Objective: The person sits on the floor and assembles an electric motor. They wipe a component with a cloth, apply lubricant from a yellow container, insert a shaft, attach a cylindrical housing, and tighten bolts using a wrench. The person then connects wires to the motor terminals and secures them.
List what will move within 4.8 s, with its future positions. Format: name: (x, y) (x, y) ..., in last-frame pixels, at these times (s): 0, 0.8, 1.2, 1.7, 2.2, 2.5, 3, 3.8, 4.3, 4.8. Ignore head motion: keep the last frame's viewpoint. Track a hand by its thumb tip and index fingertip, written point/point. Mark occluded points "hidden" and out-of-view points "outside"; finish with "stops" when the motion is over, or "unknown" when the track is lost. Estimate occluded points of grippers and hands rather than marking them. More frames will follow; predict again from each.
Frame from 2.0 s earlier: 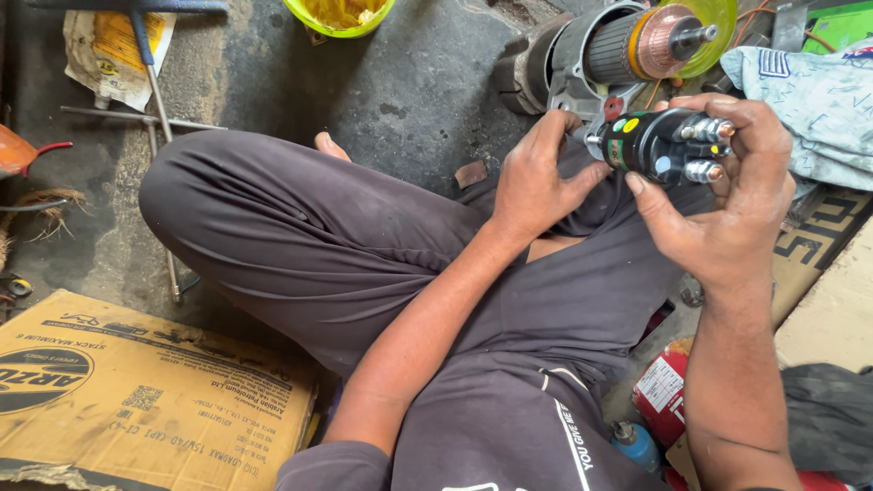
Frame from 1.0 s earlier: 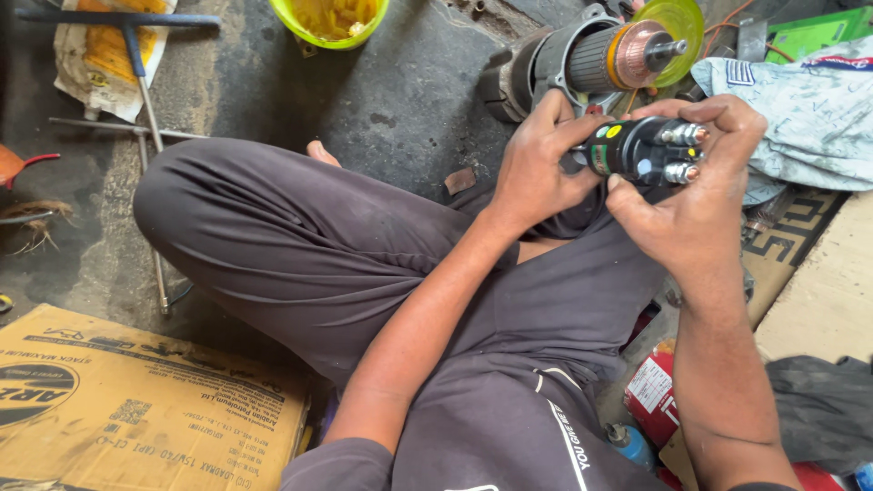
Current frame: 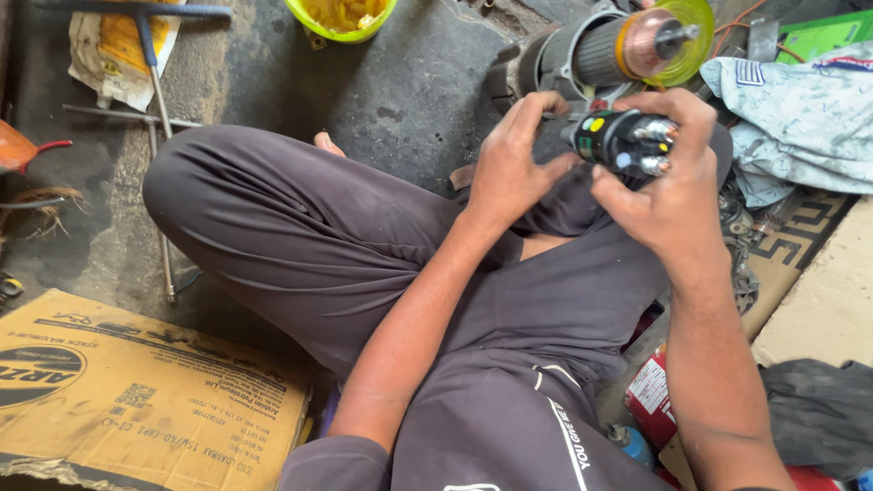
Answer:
black cylindrical solenoid: (621, 142) (645, 115) (659, 100) (591, 76) (581, 55) (545, 67) (546, 62) (546, 65) (585, 71) (584, 59)
starter motor body with copper armature: (573, 65) (572, 69) (644, 66) (637, 73) (635, 50) (616, 55) (617, 54) (616, 54) (632, 76) (629, 57)
left hand: (579, 159)/(564, 99) (607, 135)/(616, 127) (671, 98)/(598, 56) (600, 63)/(558, 92) (626, 40)/(554, 61) (601, 45)/(516, 79) (614, 30)/(517, 54) (603, 27)/(506, 49) (582, 106)/(652, 12) (586, 94)/(650, 3)
right hand: (600, 168)/(660, 111) (522, 126)/(544, 98) (601, 106)/(660, 70) (608, 110)/(654, 0) (552, 104)/(702, 36) (516, 117)/(484, 107) (506, 53)/(474, 39) (500, 60)/(467, 58) (724, 228)/(704, 239) (683, 273)/(672, 275)

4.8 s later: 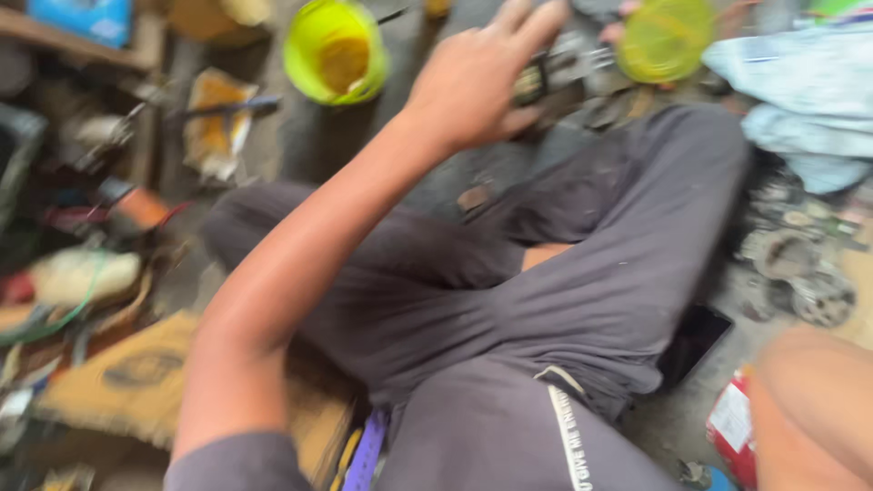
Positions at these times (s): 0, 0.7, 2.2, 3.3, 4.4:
black cylindrical solenoid: (527, 85) (532, 100) (513, 77) (536, 72) (544, 66)
small silver fastener: hidden hidden hidden (608, 163) (680, 92)
left hand: (545, 112)/(562, 25) (520, 115)/(588, 45) (541, 110)/(537, 32) (561, 93)/(542, 50) (567, 89)/(541, 40)
right hand: (777, 276)/(764, 280) (821, 66)/(806, 59) (594, 25)/(571, 45) (592, 172)/(588, 152) (672, 87)/(670, 74)

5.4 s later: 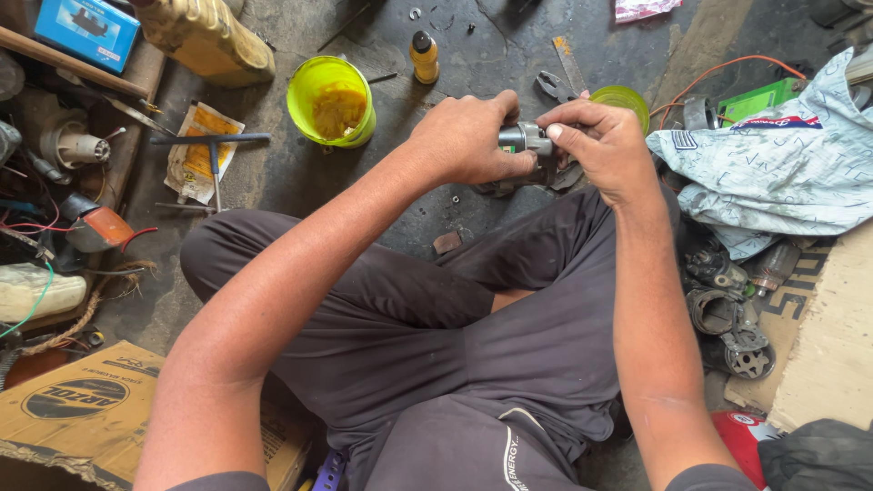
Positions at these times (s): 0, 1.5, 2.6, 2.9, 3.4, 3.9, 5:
right hand: (552, 131)/(544, 122) (543, 131)/(539, 119) (547, 128)/(543, 129) (545, 123)/(540, 135) (549, 130)/(544, 132) (553, 132)/(550, 132) (544, 114)/(540, 120)

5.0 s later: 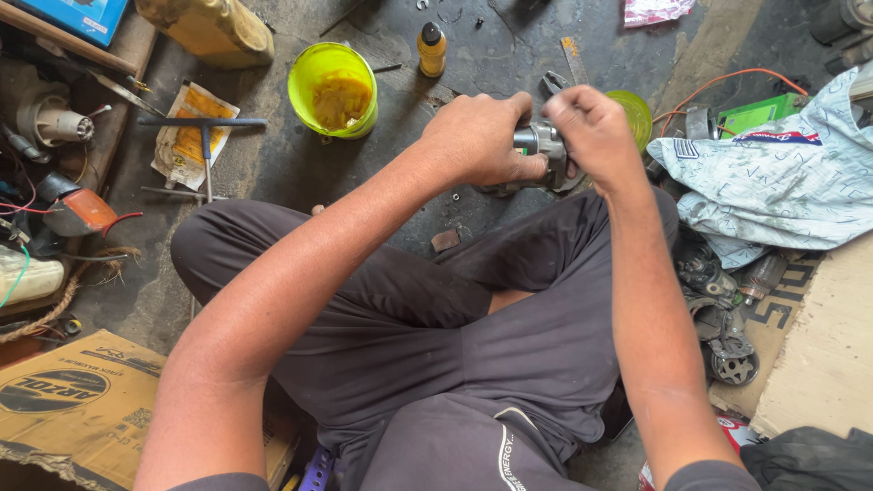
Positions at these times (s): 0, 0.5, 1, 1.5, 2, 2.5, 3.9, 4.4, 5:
starter motor body with copper armature: (548, 153) (548, 152) (549, 146) (556, 155) (553, 147) (552, 149) (553, 155) (551, 144) (538, 134)
light blue patterned cloth: (775, 177) (775, 177) (775, 177) (775, 177) (775, 177) (775, 177) (775, 177) (786, 180) (749, 174)
small metal nut: (454, 196) (454, 196) (454, 196) (506, 186) (571, 173) (563, 172) hidden hidden hidden
right hand: (557, 109)/(552, 115) (553, 112)/(549, 135) (523, 204)/(517, 206) (453, 217)/(458, 210) (564, 177)/(576, 166) (560, 178)/(565, 169) (594, 148)/(597, 132) (780, 203)/(795, 174) (720, 86)/(781, 48)

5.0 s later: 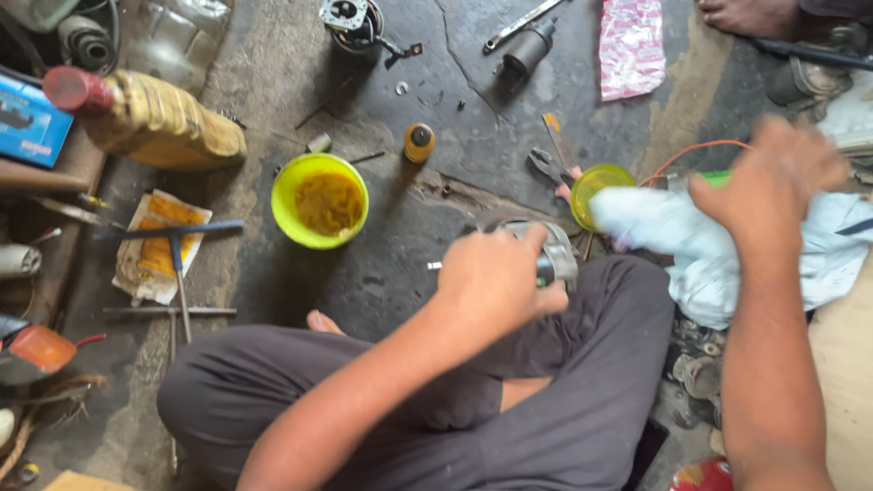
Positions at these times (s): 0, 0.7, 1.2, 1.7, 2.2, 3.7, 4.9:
black cylindrical solenoid: (542, 266) (534, 258) (530, 252) (519, 266) (526, 284) (459, 254) (454, 256)
starter motor body with copper armature: (552, 256) (535, 247) (565, 263) (558, 277) (552, 286) (553, 260) (551, 263)
silver ring wrench: (525, 19) (579, 24) (702, 390) (656, 411) (583, 370) outside (630, 419)
left hand: (558, 291)/(529, 250) (551, 292)/(545, 240) (552, 278)/(555, 229) (545, 284)/(565, 241) (543, 303)/(584, 266) (542, 242)/(542, 233) (522, 251)/(534, 230)
right hand: (699, 176)/(750, 145) (581, 51)/(589, 47) (622, 364)/(624, 323) (603, 372)/(587, 354) (558, 333)/(533, 330) (591, 318)/(582, 303) (554, 329)/(557, 317)

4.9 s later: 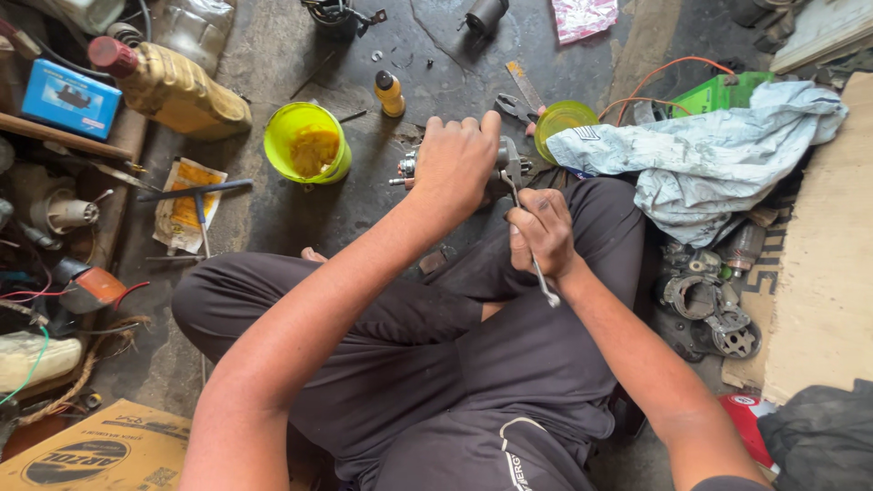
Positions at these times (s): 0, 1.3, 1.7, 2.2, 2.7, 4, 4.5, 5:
black cylindrical solenoid: (416, 168) (421, 156) (420, 159) (420, 161) (421, 160) (417, 168) (418, 175) (420, 196)
silver ring wrench: (531, 239) (552, 236) (570, 166) (560, 103) (564, 86) (555, 160) (552, 129) (494, 98)
left hand: (478, 159)/(484, 135) (484, 160)/(492, 128) (483, 157)/(492, 126) (483, 156)/(489, 119) (484, 151)/(488, 132) (488, 158)/(499, 133) (483, 151)/(480, 145) (483, 166)/(479, 154)
right hand: (510, 224)/(510, 211) (540, 211)/(534, 203) (551, 142)/(537, 145) (519, 71)/(521, 115) (534, 57)/(525, 103) (532, 162)/(543, 135) (541, 106)/(581, 81) (481, 48)/(488, 60)

